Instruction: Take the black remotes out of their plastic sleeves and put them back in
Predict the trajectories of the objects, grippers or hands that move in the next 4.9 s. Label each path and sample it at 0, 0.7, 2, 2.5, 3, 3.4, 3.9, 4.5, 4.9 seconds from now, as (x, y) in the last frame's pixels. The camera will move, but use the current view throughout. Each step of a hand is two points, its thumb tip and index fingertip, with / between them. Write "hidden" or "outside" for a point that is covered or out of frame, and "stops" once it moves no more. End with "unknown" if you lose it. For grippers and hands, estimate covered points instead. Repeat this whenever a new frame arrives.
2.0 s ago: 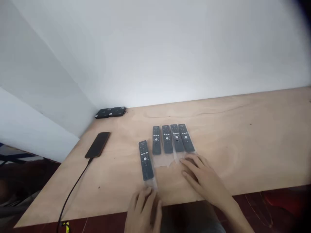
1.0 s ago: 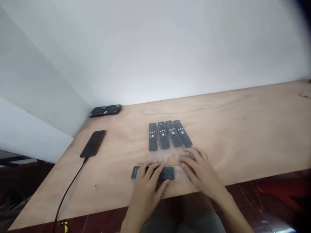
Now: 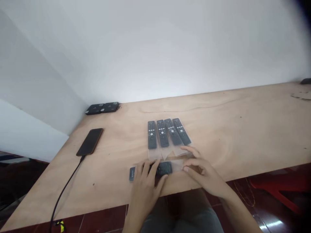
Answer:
black remote control: (151, 171) (151, 172) (166, 173) (170, 173) (176, 168) (187, 164) (190, 163) (176, 173) (150, 168)
clear plastic sleeve: (157, 170) (156, 171) (167, 173) (168, 174) (159, 171) (145, 169) (145, 169) (125, 178) (127, 171)
left hand: (162, 173)/(161, 160) (161, 174)/(163, 162) (164, 178)/(164, 164) (146, 174)/(148, 166) (131, 170)/(133, 166) (121, 166)/(124, 164) (143, 174)/(144, 173) (123, 169)/(130, 163) (131, 168)/(131, 160)
right hand: (185, 167)/(184, 172) (173, 166)/(172, 168) (184, 168)/(184, 170) (187, 165)/(186, 167) (194, 163)/(194, 166) (206, 159)/(205, 159) (206, 164)/(202, 156) (191, 182)/(186, 167) (162, 180)/(159, 170)

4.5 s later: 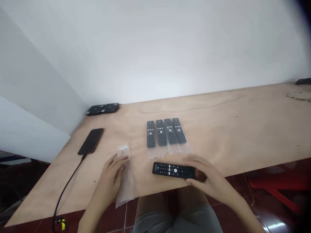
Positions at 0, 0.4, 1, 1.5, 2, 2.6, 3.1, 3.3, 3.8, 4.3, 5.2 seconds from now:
black remote control: (174, 170) (149, 166) (139, 160) (142, 146) (138, 144) (138, 143) (139, 142) (139, 142) (139, 142) (140, 139) (139, 140)
clear plastic sleeve: (125, 175) (126, 169) (122, 160) (125, 157) (123, 151) (122, 147) (122, 145) (119, 146) stops
black remote control: (151, 134) (151, 134) (151, 134) (151, 134) (151, 134) (151, 134) (151, 134) (151, 134) (151, 134) (155, 146) (171, 163)
clear plastic sleeve: (151, 140) (151, 140) (151, 140) (151, 140) (151, 140) (151, 140) (151, 140) (151, 140) (151, 140) (157, 151) (177, 162)
left hand: (122, 167)/(129, 161) (130, 166)/(131, 159) (126, 156)/(127, 155) (131, 163)/(130, 158) (126, 158)/(129, 151) (125, 159)/(126, 156) (127, 159)/(129, 153) (127, 159)/(128, 153) (133, 160)/(135, 152) (141, 154)/(143, 147) (164, 173)/(169, 165)
right hand: (188, 178)/(183, 164) (161, 177)/(157, 168) (148, 179)/(140, 172) (142, 172)/(137, 158) (140, 173)/(136, 158) (139, 173)/(137, 157) unknown

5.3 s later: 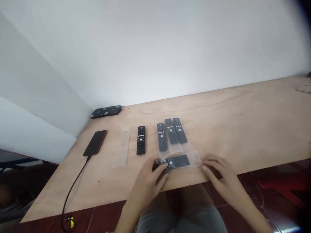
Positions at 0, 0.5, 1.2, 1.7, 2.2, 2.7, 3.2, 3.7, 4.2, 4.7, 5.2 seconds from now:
black remote control: (171, 163) (171, 164) (166, 170) (164, 171) (164, 171) (165, 171) (169, 172) (174, 171) (187, 166) (174, 149) (159, 151)
clear plastic sleeve: (177, 162) (177, 163) (172, 170) (169, 169) (169, 170) (168, 171) (172, 171) (173, 171) (153, 174) (147, 176) (146, 178)
left hand: (164, 173)/(168, 165) (163, 173)/(168, 166) (156, 178)/(163, 165) (154, 179)/(159, 165) (153, 179)/(158, 165) (155, 179)/(160, 165) (156, 179)/(161, 165) (151, 179)/(157, 168) (134, 182)/(140, 175) (127, 184)/(131, 182) (127, 184)/(130, 184)
right hand: (204, 167)/(202, 165) (201, 162)/(200, 163) (193, 168)/(191, 173) (187, 163)/(185, 168) (183, 164)/(179, 162) (180, 167)/(179, 169) (188, 166)/(185, 171) (193, 167)/(191, 170) (202, 158)/(198, 151) (186, 154)/(188, 152) (164, 160)/(162, 154)

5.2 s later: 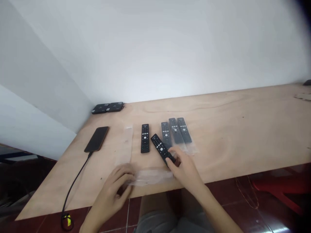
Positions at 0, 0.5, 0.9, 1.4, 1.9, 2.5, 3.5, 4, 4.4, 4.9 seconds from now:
black remote control: (163, 150) (159, 151) (157, 143) (157, 138) stops
clear plastic sleeve: (151, 177) (150, 180) (150, 180) (149, 178) (153, 178) (151, 176) (154, 173) (156, 174) (155, 173) (128, 156)
left hand: (130, 182)/(134, 182) (133, 184)/(134, 183) (133, 183)/(134, 184) (133, 179)/(135, 178) (129, 178)/(133, 172) (125, 188)/(130, 183) (132, 175)/(129, 173) (135, 174)/(133, 171) (134, 172)/(129, 167) (121, 128)/(117, 122)
right hand: (168, 159)/(167, 153) (162, 171)/(158, 168) (160, 162)/(155, 159) (160, 192)/(157, 193) (176, 178)/(175, 181) (176, 183)/(171, 184) (183, 176)/(180, 180) (184, 174)/(182, 179) (184, 174)/(182, 178) (181, 176)/(179, 176)

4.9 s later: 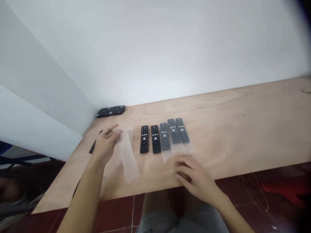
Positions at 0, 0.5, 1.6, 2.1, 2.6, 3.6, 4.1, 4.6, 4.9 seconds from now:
clear plastic sleeve: (128, 156) (129, 143) stops
black remote control: (165, 137) (165, 137) (165, 137) (165, 137) (165, 137) (167, 137) (174, 148) (183, 164) (174, 169)
clear plastic sleeve: (166, 142) (166, 142) (166, 142) (166, 142) (166, 142) (168, 142) (176, 152) (188, 166) (179, 168)
left hand: (121, 130)/(118, 125) (132, 127)/(128, 122) (135, 135)/(133, 127) (147, 144)/(147, 131) (160, 152)/(158, 138) (159, 150)/(159, 143) (164, 156)/(164, 147) (172, 171)/(175, 154) (170, 176)/(171, 161)
right hand: (178, 175)/(176, 175) (177, 174)/(176, 174) (178, 173)/(175, 173) (179, 167)/(173, 160) (178, 147)/(173, 138) (174, 158)/(169, 150) (180, 159)/(186, 164) (200, 173)/(203, 172) (186, 169)/(183, 159)

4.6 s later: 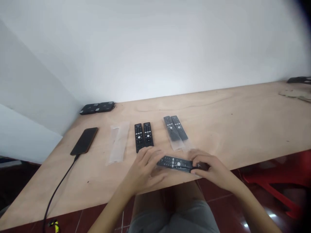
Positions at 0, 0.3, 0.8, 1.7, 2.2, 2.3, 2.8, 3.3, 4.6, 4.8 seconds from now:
black remote control: (175, 164) (166, 169) (153, 169) (153, 168) (158, 168) (162, 165) (183, 157) (177, 152) (158, 132) (159, 132)
clear plastic sleeve: (180, 165) (171, 168) (158, 168) (156, 167) (158, 168) (160, 166) (147, 169) stops
left hand: (165, 171)/(167, 154) (162, 176)/(164, 161) (151, 176)/(151, 164) (151, 176)/(152, 164) (150, 176)/(151, 164) (148, 176)/(149, 164) (135, 178)/(138, 169) (133, 178)/(136, 170) (134, 180)/(136, 168) (135, 181)/(137, 165)
right hand: (192, 172)/(195, 170) (179, 168)/(176, 159) (177, 161)/(178, 163) (170, 163)/(171, 167) (173, 160)/(175, 166) (178, 158)/(180, 163) (198, 152)/(195, 147) (189, 161)/(191, 152) (168, 152)/(161, 144) (166, 162)/(157, 157)

